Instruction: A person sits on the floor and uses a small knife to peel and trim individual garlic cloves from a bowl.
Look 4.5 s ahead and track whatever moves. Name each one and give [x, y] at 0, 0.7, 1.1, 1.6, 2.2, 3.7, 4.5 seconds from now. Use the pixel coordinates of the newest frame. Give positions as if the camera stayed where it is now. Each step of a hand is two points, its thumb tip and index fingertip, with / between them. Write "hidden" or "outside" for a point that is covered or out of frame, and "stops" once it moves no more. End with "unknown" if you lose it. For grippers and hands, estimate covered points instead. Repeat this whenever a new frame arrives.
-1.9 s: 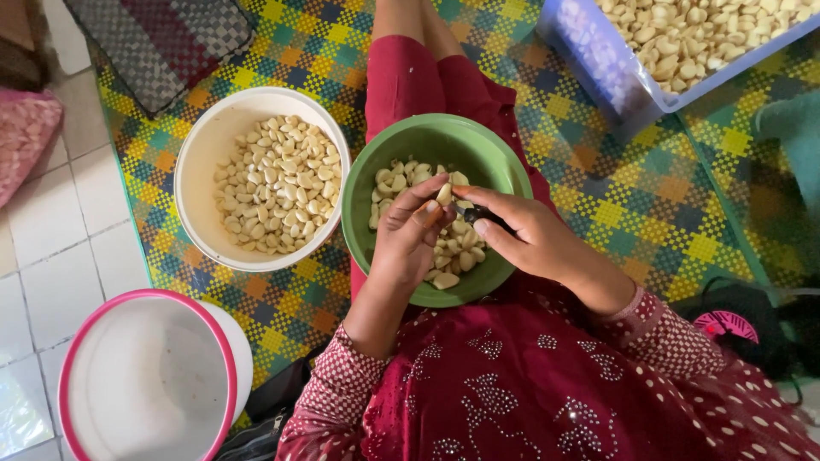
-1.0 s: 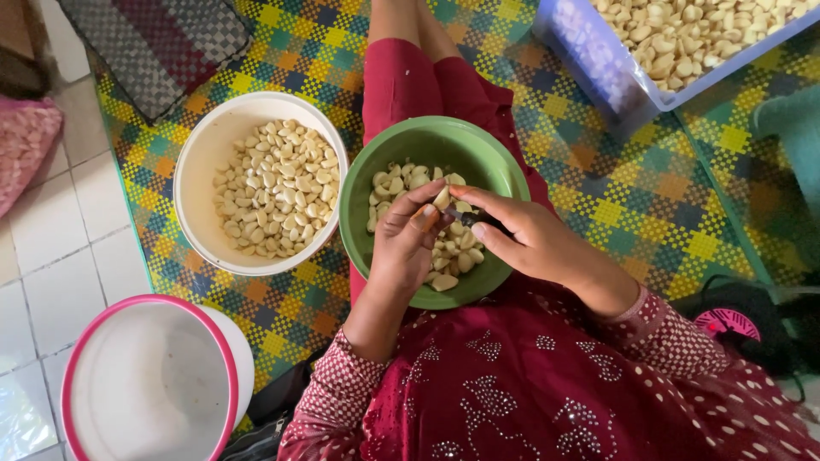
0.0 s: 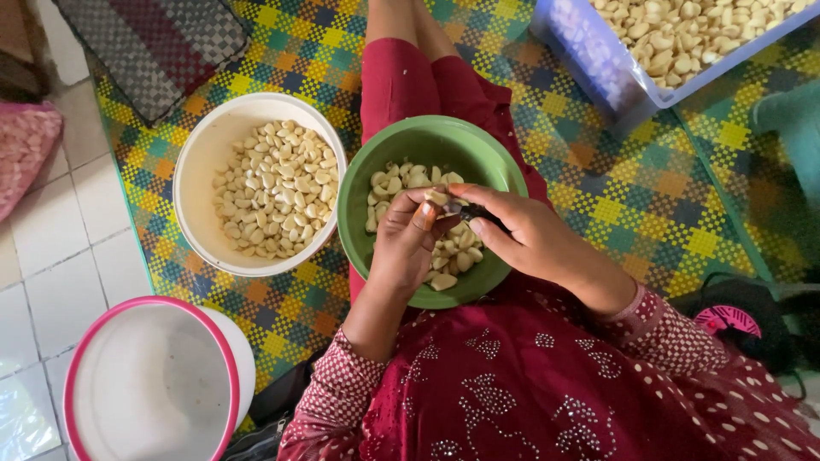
small black-handled knife: [471, 210] [472, 210] [487, 204] [473, 216] [489, 197] [472, 217] [472, 218]
left hand: [429, 203]/[441, 188] [430, 203]/[445, 201] [426, 197]/[444, 186] [431, 199]/[449, 191] [433, 197]/[444, 187] [444, 208]/[436, 186] [446, 208]/[443, 188]
right hand: [472, 224]/[456, 192] [470, 221]/[454, 187] [490, 213]/[471, 169] [476, 226]/[458, 183] [487, 195]/[467, 158] [478, 226]/[458, 193] [476, 228]/[454, 196]

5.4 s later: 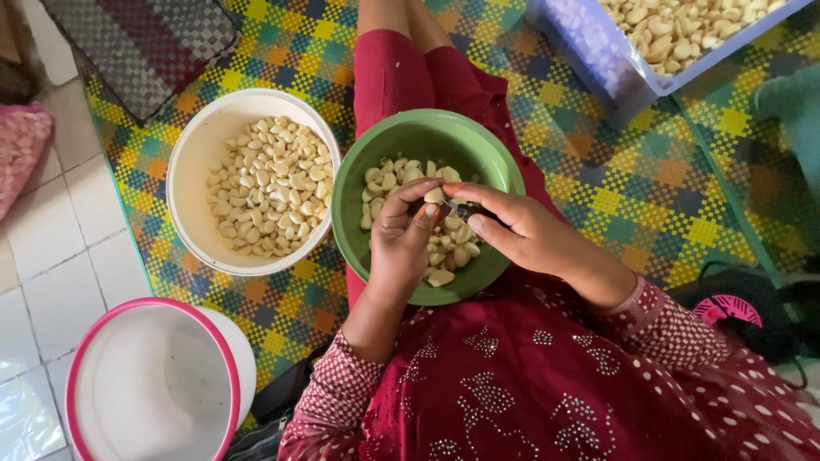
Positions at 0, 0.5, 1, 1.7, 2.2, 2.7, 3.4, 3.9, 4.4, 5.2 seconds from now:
small black-handled knife: [469, 210] [466, 211] [469, 209] [479, 192] [463, 218] [460, 202] [492, 179] [485, 207] [491, 208] [491, 202]
pale garlic clove: hidden hidden hidden hidden hidden hidden [427, 202] [462, 209] [467, 216] [449, 214]
left hand: [431, 203]/[432, 183] [433, 203]/[433, 178] [438, 206]/[437, 179] [428, 209]/[423, 179] [281, 214]/[265, 184] [395, 228]/[407, 220] [419, 213]/[438, 185] [453, 221]/[464, 200] [445, 219]/[464, 208] [447, 219]/[458, 207]
right hand: [470, 221]/[450, 190] [476, 220]/[450, 190] [477, 218]/[451, 187] [479, 201]/[460, 165] [469, 218]/[431, 192] [464, 216]/[441, 180] [500, 184]/[482, 159] [464, 215]/[464, 181] [467, 214]/[464, 199] [477, 212]/[467, 188]

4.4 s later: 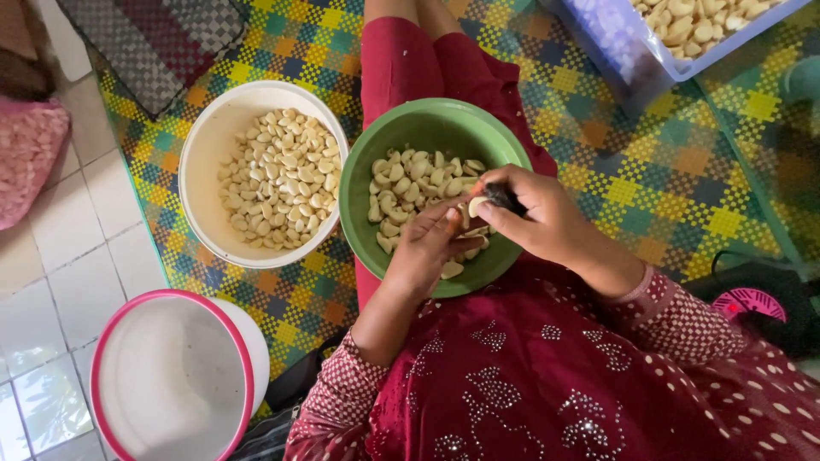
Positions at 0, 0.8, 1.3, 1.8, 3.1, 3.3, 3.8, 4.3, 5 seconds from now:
small black-handled knife: [501, 197] [501, 191] [492, 175] [499, 181] [511, 174] [510, 174] [518, 172] [481, 211] [473, 216]
pale garlic clove: [477, 206] [458, 204] [441, 201] [304, 171] hidden hidden hidden hidden hidden
pale garlic clove: hidden hidden hidden hidden hidden hidden [454, 147] [453, 187] [448, 195]
left hand: [453, 209]/[474, 198] [456, 209]/[467, 196] [447, 213]/[451, 185] [310, 188]/[303, 148] [446, 176]/[443, 174] [443, 180]/[442, 172] [445, 161]/[449, 138] [442, 195]/[446, 180] [454, 208]/[441, 178]
right hand: [476, 204]/[473, 188] [487, 201]/[476, 177] [488, 185]/[472, 169] [491, 176]/[474, 166] [503, 168]/[485, 159] [503, 170]/[485, 159] [519, 165]/[494, 153] [487, 212]/[467, 168] [479, 228]/[459, 184]

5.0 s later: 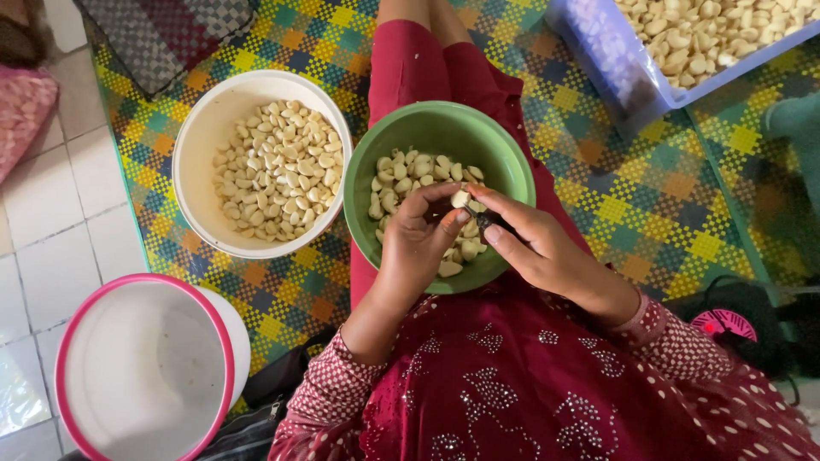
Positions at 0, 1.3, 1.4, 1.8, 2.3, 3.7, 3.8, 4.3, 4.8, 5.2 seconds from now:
small black-handled knife: [483, 220] [484, 210] [488, 204] [498, 202] [482, 232] [485, 233] [485, 232] [487, 228] [485, 230] [479, 226]
left hand: [465, 211]/[454, 181] [474, 218]/[458, 197] [467, 219]/[458, 196] [444, 208]/[447, 180] [465, 224]/[455, 195] [460, 222]/[451, 201] [459, 224]/[450, 203] [448, 223]/[442, 195] [438, 215]/[450, 195] [441, 212]/[455, 194]
right hand: [489, 232]/[473, 188] [487, 219]/[473, 191] [488, 212]/[476, 185] [500, 206]/[489, 173] [491, 228]/[473, 189] [499, 244]/[470, 204] [499, 242]/[471, 204] [495, 240]/[475, 202] [488, 243]/[469, 208] [488, 240]/[470, 208]

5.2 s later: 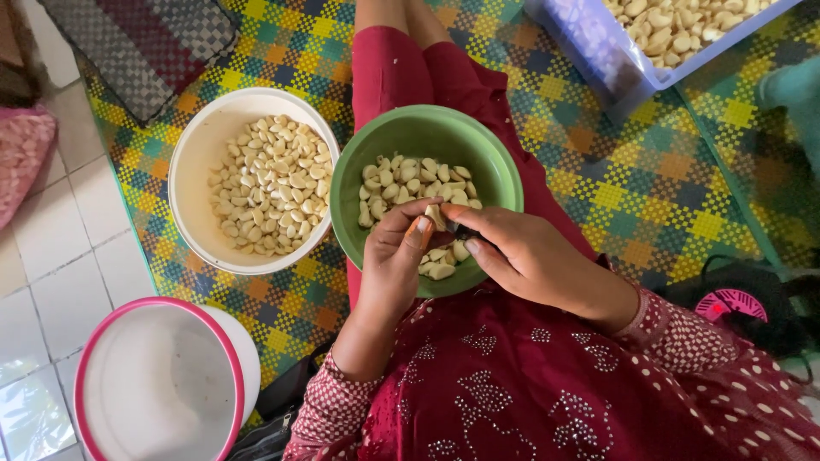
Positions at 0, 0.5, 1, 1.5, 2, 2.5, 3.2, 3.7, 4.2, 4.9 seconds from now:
small black-handled knife: [461, 230] [468, 229] [477, 209] [479, 210] [461, 229] [475, 201] [462, 229] [477, 212] [479, 213] [484, 211]
pale garlic clove: [436, 216] [441, 224] [433, 222] [434, 214] [440, 214] [434, 214] [414, 220] [221, 205] hidden hidden
left hand: [423, 219]/[437, 200] [433, 227]/[442, 208] [428, 227]/[439, 207] [434, 223]/[435, 198] [439, 225]/[436, 197] [433, 222]/[437, 200] [401, 228]/[415, 209] [224, 217]/[216, 187] [376, 232]/[394, 222] [390, 222]/[399, 195]
right hand: [471, 244]/[450, 214] [474, 242]/[453, 209] [486, 217]/[458, 194] [483, 216]/[458, 184] [464, 235]/[447, 201] [475, 215]/[463, 178] [465, 229]/[441, 204] [488, 220]/[460, 196] [477, 205]/[458, 185] [481, 205]/[461, 185]

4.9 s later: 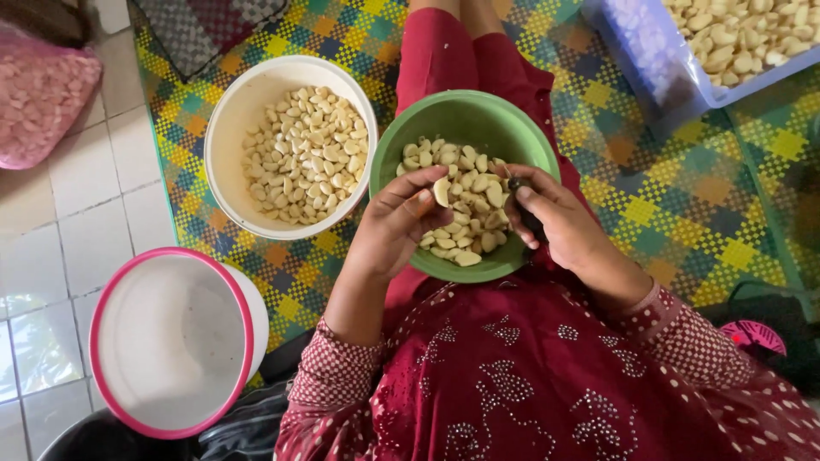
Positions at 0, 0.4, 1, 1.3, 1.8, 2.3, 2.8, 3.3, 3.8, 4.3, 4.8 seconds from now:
pale garlic clove: [442, 192] [321, 146] hidden hidden hidden hidden hidden hidden hidden hidden hidden
left hand: [431, 194]/[441, 170] [315, 160]/[314, 132] [435, 184]/[442, 185] [451, 171]/[459, 147] [440, 182]/[446, 154] [413, 172]/[428, 146] [437, 163]/[443, 146] [426, 182]/[428, 155] [406, 166]/[419, 153] [426, 154]/[430, 154] [458, 187]/[466, 158]

